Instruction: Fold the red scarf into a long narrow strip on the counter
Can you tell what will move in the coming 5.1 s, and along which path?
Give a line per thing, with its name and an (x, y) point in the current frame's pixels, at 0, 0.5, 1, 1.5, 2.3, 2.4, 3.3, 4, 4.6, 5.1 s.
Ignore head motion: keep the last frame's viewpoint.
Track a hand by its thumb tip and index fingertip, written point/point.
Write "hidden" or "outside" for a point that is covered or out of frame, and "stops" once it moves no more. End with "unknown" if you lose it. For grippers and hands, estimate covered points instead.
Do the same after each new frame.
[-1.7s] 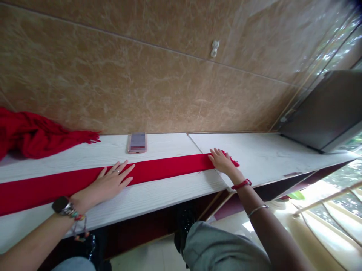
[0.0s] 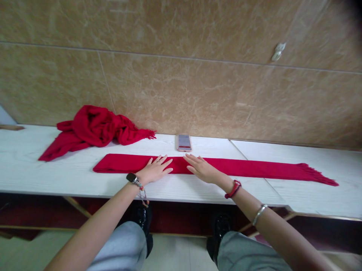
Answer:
right hand: (190, 168)/(185, 158) (176, 174)/(173, 163) (140, 175)/(141, 162) (134, 178)/(133, 166) (144, 168)/(138, 167) (144, 167)/(139, 166) (144, 173)/(138, 172) (146, 171)/(137, 170) (146, 175)/(137, 174) (140, 180)/(134, 174)

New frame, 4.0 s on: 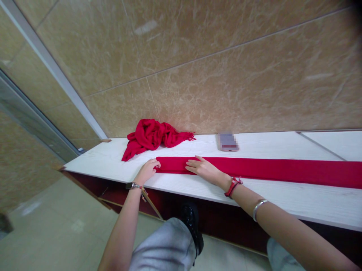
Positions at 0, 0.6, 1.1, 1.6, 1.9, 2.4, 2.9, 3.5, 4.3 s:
left hand: (153, 170)/(160, 169) (149, 174)/(155, 174) (168, 164)/(171, 161) (175, 166)/(175, 159) (170, 163)/(166, 157) (169, 163)/(167, 156) (174, 164)/(171, 157) (179, 161)/(176, 155) (193, 165)/(193, 158)
right hand: (194, 169)/(185, 168) (194, 173)/(185, 172) (189, 177)/(183, 171) (201, 177)/(196, 166) (196, 171)/(194, 160) (177, 174)/(177, 164) (186, 176)/(185, 165) (203, 175)/(203, 163) (222, 171)/(216, 163)

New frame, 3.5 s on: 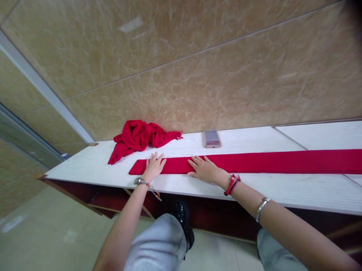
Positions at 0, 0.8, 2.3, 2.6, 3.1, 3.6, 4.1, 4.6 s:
left hand: (165, 161)/(163, 155) (178, 164)/(179, 157) (188, 163)/(188, 155) (174, 163)/(175, 155) (185, 162)/(187, 155) (178, 162)/(179, 156) (196, 163)/(196, 155) (193, 157)/(184, 152)
right hand: (187, 173)/(188, 162) (204, 168)/(200, 160) (241, 159)/(235, 151) (205, 158)/(203, 151) (198, 165)/(196, 157) (232, 160)/(227, 153) (210, 160)/(207, 153) (267, 157)/(260, 149)

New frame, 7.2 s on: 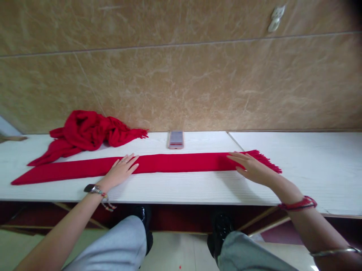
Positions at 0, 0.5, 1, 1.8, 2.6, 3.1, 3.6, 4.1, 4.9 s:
red fringed scarf folded into a long strip: (158, 163) (158, 163) (158, 163) (128, 161) (130, 166) (127, 167) (124, 168) (122, 168) (128, 166)
left hand: (136, 166)/(139, 157) (109, 162)/(109, 155) (104, 167)/(102, 159) (148, 170)/(153, 168) (122, 174)/(123, 173) (120, 174)/(123, 174) (116, 173)/(121, 176) (116, 176)/(120, 179) (136, 171)/(141, 160)
right hand: (238, 166)/(226, 157) (228, 171)/(218, 163) (210, 162)/(204, 160) (173, 169)/(168, 167) (136, 172)/(138, 172) (139, 172)/(139, 174) (139, 171)/(141, 174) (137, 177)/(140, 178) (151, 178)/(141, 175)

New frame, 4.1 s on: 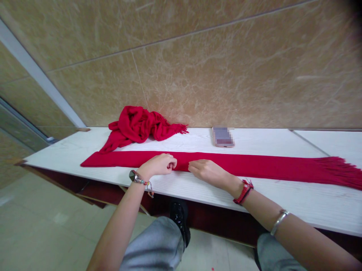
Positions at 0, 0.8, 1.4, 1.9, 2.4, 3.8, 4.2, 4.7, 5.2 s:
red fringed scarf folded into a long strip: (181, 161) (191, 159) (191, 159) (195, 158) (188, 157) (175, 158) stops
left hand: (169, 168)/(173, 171) (185, 164)/(187, 154) (228, 166)/(229, 161) (268, 172)/(264, 170) (288, 172)/(284, 171) (284, 172)/(297, 177) (293, 181)/(306, 180) (217, 168)/(218, 158) (208, 166)/(204, 155)
right hand: (191, 172)/(192, 173) (206, 175)/(194, 170) (288, 186)/(270, 174) (332, 177)/(314, 172) (344, 177)/(319, 173) (343, 179)/(326, 180) (309, 169)/(293, 158) (297, 174)/(283, 164) (229, 160)/(222, 148)

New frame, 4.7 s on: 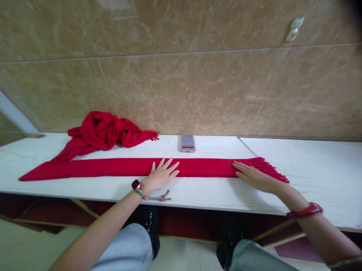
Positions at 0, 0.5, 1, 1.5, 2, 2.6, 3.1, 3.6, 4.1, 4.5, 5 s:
left hand: (176, 173)/(179, 164) (169, 171)/(168, 161) (104, 170)/(103, 163) (103, 167)/(103, 160) (67, 170)/(54, 168) (106, 171)/(108, 161) (109, 170)/(109, 162) (184, 169)/(184, 159) (183, 169)/(183, 159) (184, 168)/(184, 159) (229, 173)/(230, 165)
right hand: (237, 174)/(230, 167) (186, 165)/(182, 155) (179, 175)/(174, 170) (130, 172)/(130, 161) (116, 179)/(117, 169) (118, 179)/(119, 169) (208, 172)/(199, 170) (202, 170)/(198, 160) (249, 163)/(244, 156) (243, 162)/(234, 157) (254, 171)/(249, 173)

